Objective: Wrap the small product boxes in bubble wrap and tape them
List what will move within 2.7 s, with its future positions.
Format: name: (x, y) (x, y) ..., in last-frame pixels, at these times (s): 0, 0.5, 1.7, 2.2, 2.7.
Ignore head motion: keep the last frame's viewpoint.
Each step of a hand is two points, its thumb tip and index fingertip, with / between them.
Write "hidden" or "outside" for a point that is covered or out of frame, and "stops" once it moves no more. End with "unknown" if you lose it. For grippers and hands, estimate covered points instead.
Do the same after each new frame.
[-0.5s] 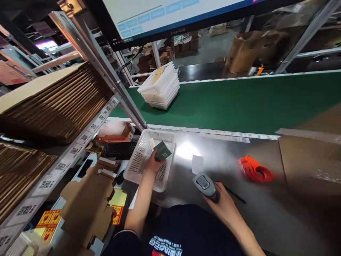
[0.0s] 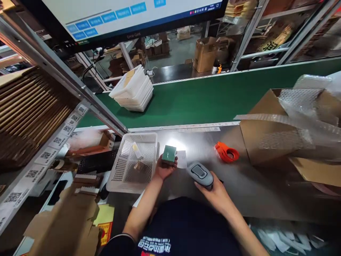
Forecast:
small green box: (169, 155) (168, 156) (176, 160) stops
gray barcode scanner: (201, 174) (191, 173) (214, 184) (194, 179) (194, 174)
small clear product box: (139, 166) (139, 166) (139, 166) (140, 163) (170, 157)
left hand: (167, 154)/(174, 153) (170, 159)/(173, 155) (173, 154)/(172, 150) (143, 163)/(138, 162) (165, 165)/(171, 161)
right hand: (195, 181)/(198, 178) (187, 181)/(188, 174) (210, 189)/(212, 185) (192, 186)/(192, 182) (192, 182)/(192, 176)

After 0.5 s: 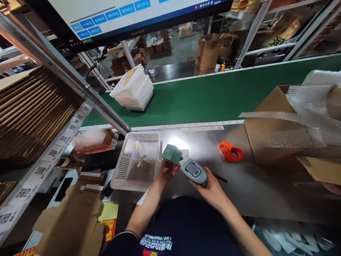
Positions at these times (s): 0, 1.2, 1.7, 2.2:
small green box: (172, 154) (179, 158) stops
gray barcode scanner: (194, 172) (218, 182) (197, 178) (197, 173)
small clear product box: (143, 165) (143, 165) (143, 162) (173, 156)
left hand: (173, 158)/(176, 153) (176, 152)/(175, 149) (146, 162)/(141, 161) (168, 163)/(174, 160)
right hand: (191, 179)/(191, 173) (213, 188)/(216, 184) (195, 185)/(196, 181) (196, 180)/(196, 175)

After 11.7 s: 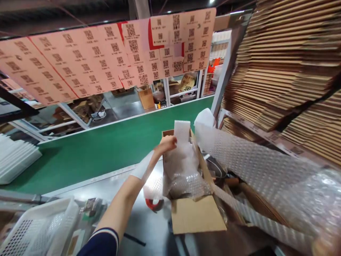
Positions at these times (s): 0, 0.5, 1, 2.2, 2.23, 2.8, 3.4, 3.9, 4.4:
small clear product box: (93, 206) (93, 206) (93, 206) (93, 206) (93, 206) (93, 206) (93, 206) (93, 204) (113, 210)
long bubble wrap strip: hidden (212, 188) (146, 151) (76, 180) (68, 186) outside (95, 243) (106, 253) (113, 242)
wide bubble wrap sheet: hidden (242, 145) (194, 131) (181, 149) (181, 149) (181, 149) (181, 149) hidden hidden
thin black pen: (135, 240) (135, 240) (135, 240) (135, 240) (135, 240) (135, 240) (127, 230) (131, 237) (131, 237)
left hand: (174, 147)/(176, 143) (173, 142)/(173, 141) (130, 128)/(130, 128) (62, 188)/(58, 162) (54, 195)/(51, 168) outside/(110, 242) outside outside outside

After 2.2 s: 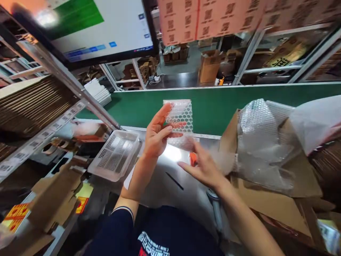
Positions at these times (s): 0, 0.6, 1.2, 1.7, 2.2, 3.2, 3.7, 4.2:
small clear product box: (151, 147) (151, 147) (151, 147) (151, 146) (163, 157) (164, 158) (160, 165) (158, 166)
long bubble wrap strip: (178, 122) (157, 182) (151, 170) (153, 179) (158, 176) (157, 168) (157, 170) (156, 171)
left hand: (173, 125)/(167, 104) (153, 184)/(158, 175) (145, 185)/(153, 181) (155, 198)/(158, 189) (151, 193)/(157, 186) (154, 170)/(156, 166) (157, 166)/(164, 159) (155, 174)/(160, 168)
right hand: (180, 163)/(184, 141) (150, 212)/(152, 209) (177, 180)/(177, 177) (152, 149)/(154, 141) (166, 157)/(168, 151) (166, 157)/(170, 158) (163, 170)/(161, 165) (159, 164)/(160, 165)

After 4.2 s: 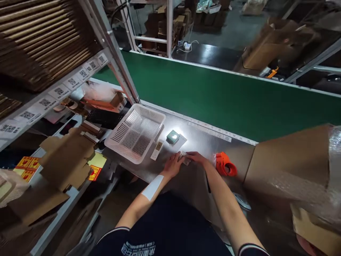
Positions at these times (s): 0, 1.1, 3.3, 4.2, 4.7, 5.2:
small clear product box: (184, 158) (191, 154) (191, 154) (192, 151) (185, 159) (186, 161)
long bubble wrap strip: (179, 162) (175, 171) (187, 160) (178, 165) (176, 171) (177, 169)
left hand: (177, 165)/(183, 159) (170, 188)/(171, 187) unknown
right hand: (184, 156)/(183, 156) (193, 155)/(192, 152) (189, 158)/(190, 151) (191, 152)/(194, 147) (185, 167)/(183, 162) (184, 164)/(187, 155)

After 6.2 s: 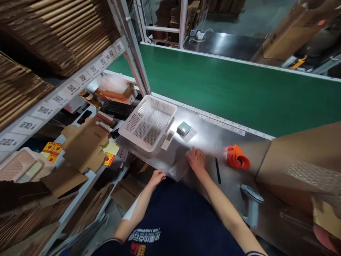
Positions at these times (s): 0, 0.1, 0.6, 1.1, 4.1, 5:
long bubble wrap strip: (180, 168) (180, 167) (179, 166) (183, 165) (194, 160) hidden
orange tape dispenser: (237, 158) (237, 158) (237, 158) (237, 158) (235, 156) (251, 164)
left hand: (168, 174)/(164, 177) (170, 171)/(167, 175) (171, 176)/(171, 174) (179, 174)/(174, 173) (187, 155)/(199, 154) unknown
right hand: (190, 160)/(192, 149) (190, 160)/(192, 147) (186, 161)/(190, 154) (187, 159)/(191, 150) (228, 158)/(233, 161) (231, 178)/(231, 164)

